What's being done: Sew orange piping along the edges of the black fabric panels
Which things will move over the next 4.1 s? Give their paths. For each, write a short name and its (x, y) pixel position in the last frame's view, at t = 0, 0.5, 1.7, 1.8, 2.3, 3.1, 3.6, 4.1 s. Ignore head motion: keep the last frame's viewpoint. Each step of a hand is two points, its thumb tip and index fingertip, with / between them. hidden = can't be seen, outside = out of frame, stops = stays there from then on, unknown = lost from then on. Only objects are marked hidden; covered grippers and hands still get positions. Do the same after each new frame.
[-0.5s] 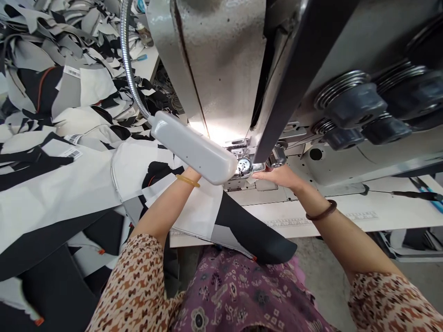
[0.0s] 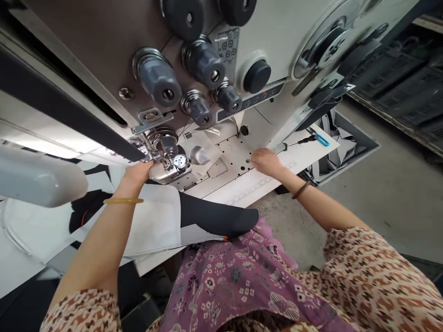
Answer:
blue thread snips: (320, 138) (320, 138) (320, 138) (320, 138) (320, 138) (320, 138) (323, 141) (281, 166)
thin pick tool with dark red handle: (303, 141) (256, 161) (187, 167) (186, 187) (205, 175) (221, 165) (224, 159) (224, 159)
right hand: (254, 158)/(252, 156) (257, 165)/(261, 162) (189, 173)/(202, 170) (194, 191)/(203, 188) (214, 258)/(219, 257) (231, 167)/(228, 163) (320, 139)/(314, 148) (279, 178)/(277, 179)

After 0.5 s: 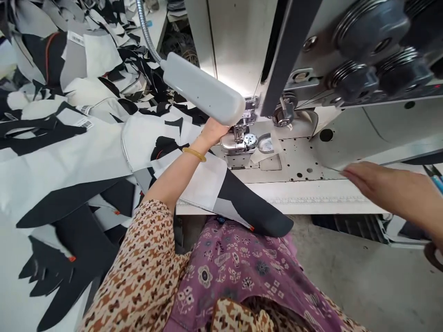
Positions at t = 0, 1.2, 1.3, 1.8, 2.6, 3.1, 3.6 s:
blue thread snips: (436, 180) (436, 180) (436, 180) (436, 180) (436, 180) outside (363, 192)
thin pick tool with dark red handle: (339, 171) (257, 147) (250, 164) (264, 163) (277, 162) (283, 157) (283, 157)
left hand: (235, 119)/(233, 119) (234, 121)/(237, 124) (234, 121)/(236, 124) (236, 161)/(237, 169) (226, 207)/(228, 208) (234, 211)/(237, 213) (230, 213)/(235, 214)
right hand: (336, 177)/(334, 176) (255, 153)/(264, 156) (254, 170)/(260, 172) (249, 235)/(253, 237) (287, 168)/(284, 162) outside/(422, 195) (353, 204)/(343, 205)

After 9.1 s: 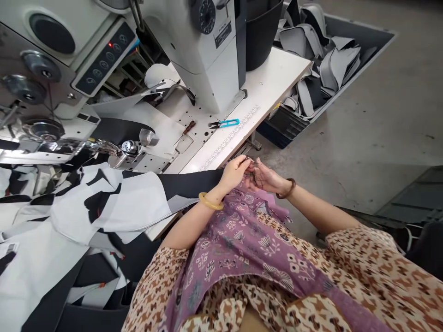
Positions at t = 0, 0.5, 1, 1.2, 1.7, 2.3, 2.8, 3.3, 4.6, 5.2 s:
thin pick tool with dark red handle: (188, 128) (188, 128) (188, 128) (188, 128) (201, 136) (149, 141) (142, 143) hidden (179, 139) (179, 139)
round metal bobbin: (129, 147) (129, 147) (129, 147) (129, 147) (129, 147) (129, 147) (129, 147) (126, 143) (130, 86) outside
left hand: (251, 162)/(250, 167) (216, 177)/(220, 172) (183, 186)/(189, 184) (180, 183)/(187, 180) (173, 187)/(180, 183) (170, 186)/(176, 182) (172, 186)/(177, 183) (130, 152)/(125, 143) (134, 93)/(123, 78) outside

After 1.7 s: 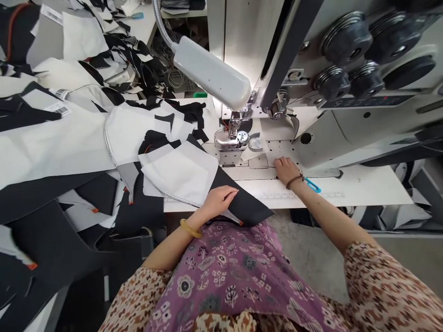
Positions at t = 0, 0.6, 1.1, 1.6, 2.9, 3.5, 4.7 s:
thin pick tool with dark red handle: (274, 166) (259, 144) (251, 140) hidden (282, 166) stops
round metal bobbin: (242, 136) (242, 136) (242, 136) (244, 129) (378, 135) outside outside
metal bobbin with black thread: hidden hidden hidden hidden outside hidden (395, 175)
left hand: (235, 194)/(240, 194) (237, 192)/(241, 191) (236, 193)/(240, 192) (244, 140)/(244, 129) (378, 144)/(391, 129) outside (433, 163)/(413, 176)
right hand: (275, 164)/(276, 163) (262, 145)/(268, 148) (254, 142)/(259, 147) unknown

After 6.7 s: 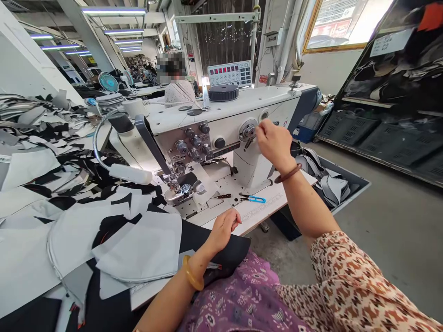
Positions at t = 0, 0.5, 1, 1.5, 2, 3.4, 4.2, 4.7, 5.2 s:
blue thread snips: (254, 198) (254, 198) (254, 198) (254, 198) (254, 198) (254, 198) (257, 140) (268, 191) (266, 196)
metal bobbin with black thread: hidden (223, 218) (182, 212) (183, 213) (182, 212) (183, 215) (185, 219) (197, 232) (195, 233)
left hand: (235, 211)/(238, 226) (220, 202)/(225, 218) (183, 200)/(184, 212) (183, 200)/(185, 213) (182, 200)/(185, 212) (183, 202)/(188, 215) (187, 204)/(190, 220) (199, 220)/(203, 230) (192, 225)/(200, 227)
right hand: (254, 134)/(254, 138) (245, 132)/(245, 136) (251, 134)/(251, 139) (253, 136)/(255, 139) (253, 143)/(253, 136) (248, 199)/(247, 191) (252, 144)/(259, 146) (268, 197)/(269, 190) (190, 242)/(191, 238)

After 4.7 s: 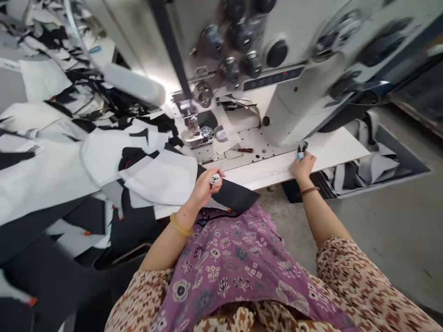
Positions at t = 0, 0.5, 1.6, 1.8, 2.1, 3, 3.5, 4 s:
metal bobbin with black thread: (215, 179) (212, 179) (197, 173) (196, 168) (203, 166) (207, 136) stops
left hand: (218, 168)/(222, 178) (211, 171)/(218, 174) (195, 178)/(192, 170) (199, 175)/(195, 168) (197, 171)/(198, 165) (202, 144)/(203, 131) (204, 147)/(206, 136) (205, 146)/(208, 139)
right hand: (298, 159)/(301, 152) (207, 186)/(207, 183) (192, 172)/(202, 174) (195, 170)/(204, 173) (201, 172)/(208, 175) (212, 131)/(212, 130) (214, 137)/(218, 139) (207, 140)/(208, 144)

